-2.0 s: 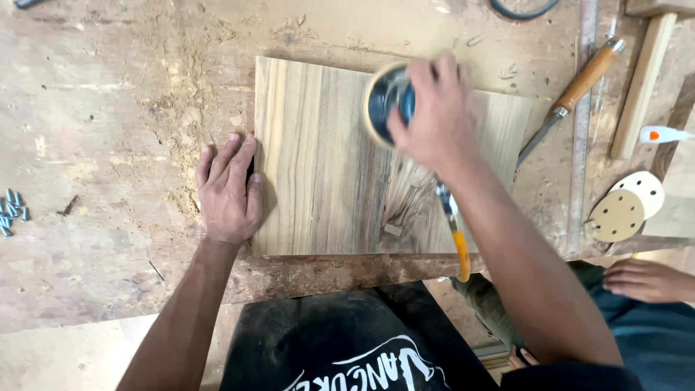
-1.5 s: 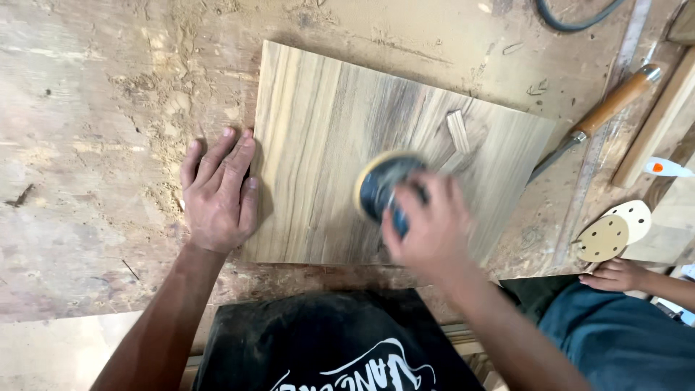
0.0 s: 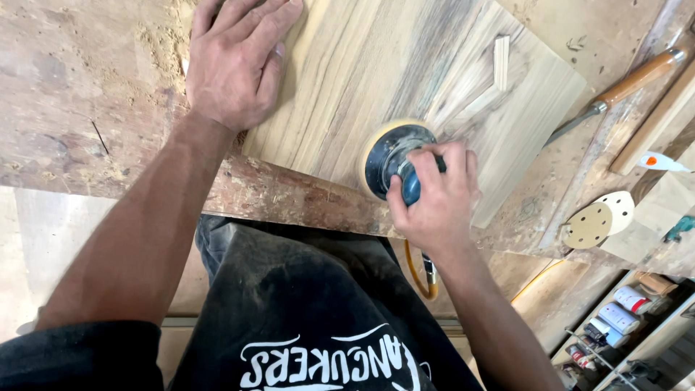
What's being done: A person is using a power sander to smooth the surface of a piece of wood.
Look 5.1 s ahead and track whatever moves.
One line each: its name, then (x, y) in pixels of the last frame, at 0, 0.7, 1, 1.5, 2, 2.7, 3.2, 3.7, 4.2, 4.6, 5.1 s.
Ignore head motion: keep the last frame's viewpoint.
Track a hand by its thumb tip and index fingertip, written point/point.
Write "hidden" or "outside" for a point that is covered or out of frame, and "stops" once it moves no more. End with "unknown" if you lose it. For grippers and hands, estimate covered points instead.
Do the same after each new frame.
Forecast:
blue and black pneumatic orbital sander: (410, 169) (446, 179) (453, 172) (442, 178) (451, 155) (453, 155) (454, 158) (457, 152) (423, 129) (441, 85) (462, 85)
left hand: (278, 46)/(301, 9) (282, 45)/(302, 9) (278, 46)/(295, 10) (272, 48)/(289, 7) (273, 48)/(290, 9) (276, 48)/(291, 9) (273, 47)/(289, 8) (274, 46)/(288, 4) (272, 47)/outside stops
right hand: (398, 169)/(415, 152) (431, 180)/(454, 168) (434, 178)/(454, 170) (425, 176)/(447, 166) (432, 151)/(457, 140) (429, 158)/(459, 143) (427, 159)/(455, 145) (428, 152)/(455, 136) (400, 119)/(425, 98) (423, 64)/(460, 42) (448, 68)/(481, 54)

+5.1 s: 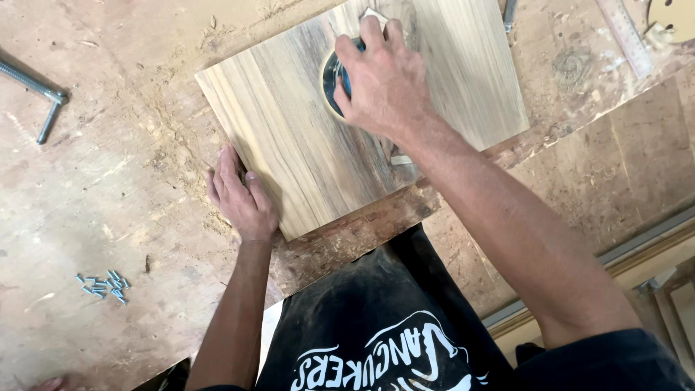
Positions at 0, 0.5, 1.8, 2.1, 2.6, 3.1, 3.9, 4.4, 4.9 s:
blue and black pneumatic orbital sander: (358, 80) (369, 77) (365, 70) (366, 82) (370, 91) (369, 96) (363, 56) (392, 146) (383, 115)
right hand: (338, 84)/(348, 53) (349, 77)/(362, 48) (344, 68)/(356, 38) (344, 83)/(356, 49) (349, 89)/(359, 61) (352, 93)/(362, 68) (347, 47)/(360, 26) (379, 146)/(390, 122) unknown

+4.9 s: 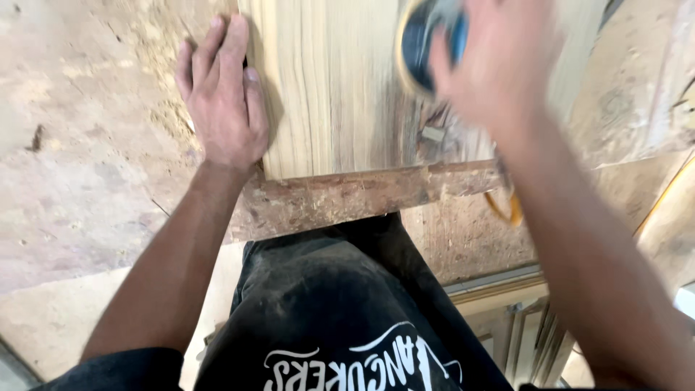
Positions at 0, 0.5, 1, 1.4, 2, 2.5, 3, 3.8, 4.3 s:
blue and black pneumatic orbital sander: (444, 62) (449, 19) (446, 56) (452, 59) outside outside (688, 46) (676, 61) (676, 61)
left hand: (246, 67)/(240, 17) (248, 64)/(242, 13) (249, 65)/(243, 15) (251, 70)/(244, 21) (252, 74)/(244, 30) (247, 81)/(241, 37) (270, 85)/(242, 39) (447, 93)/(452, 27) outside

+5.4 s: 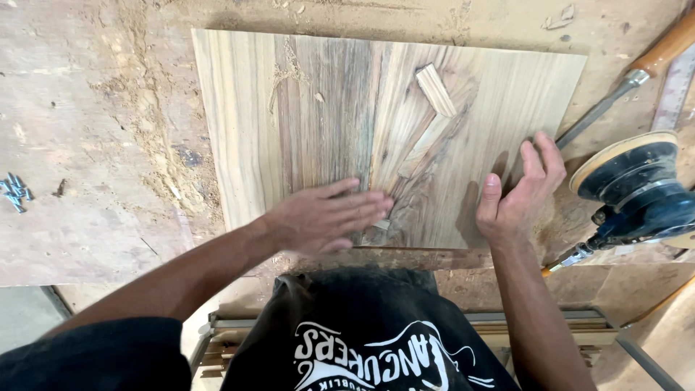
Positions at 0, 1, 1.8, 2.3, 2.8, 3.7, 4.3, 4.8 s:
left hand: (355, 247)/(385, 210) (164, 56)/(136, 5) (189, 59)/outside (185, 62)/outside unknown
right hand: (489, 176)/(524, 140) (470, 90)/(529, 24) (334, 201)/(367, 142) (355, 186)/(384, 139) (346, 137)/(375, 77) (300, 103)/(316, 44) (286, 257)/(298, 245) (239, 255)/(243, 246)

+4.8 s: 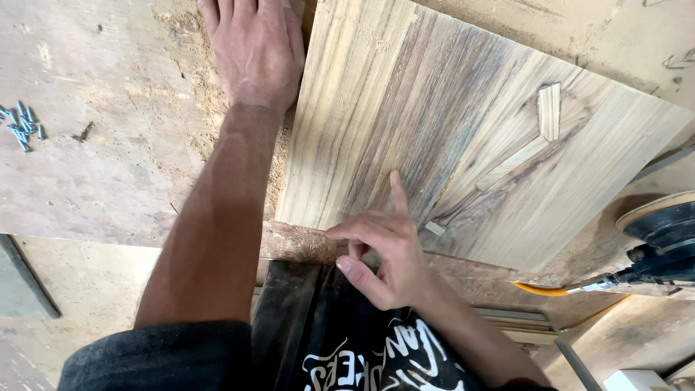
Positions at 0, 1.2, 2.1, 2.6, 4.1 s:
right hand: (342, 259)/(327, 243) (341, 239)/(333, 217) (353, 229)/(340, 208) (329, 240)/(321, 184) (353, 142)/(310, 92)

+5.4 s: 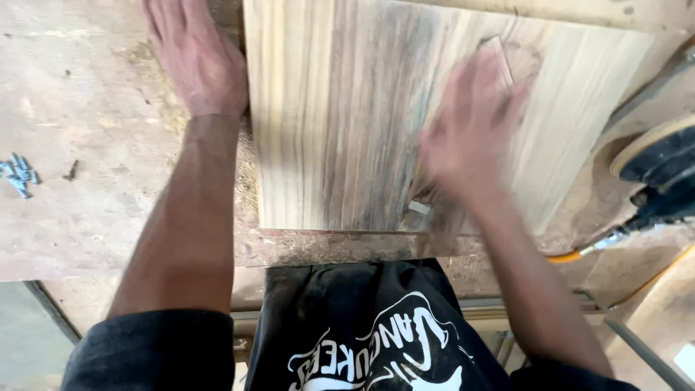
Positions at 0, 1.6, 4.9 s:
left hand: (187, 38)/outside (188, 8)/outside (197, 20)/outside
right hand: (414, 131)/(453, 69) (392, 205)/(410, 153) (385, 275)/(395, 228)

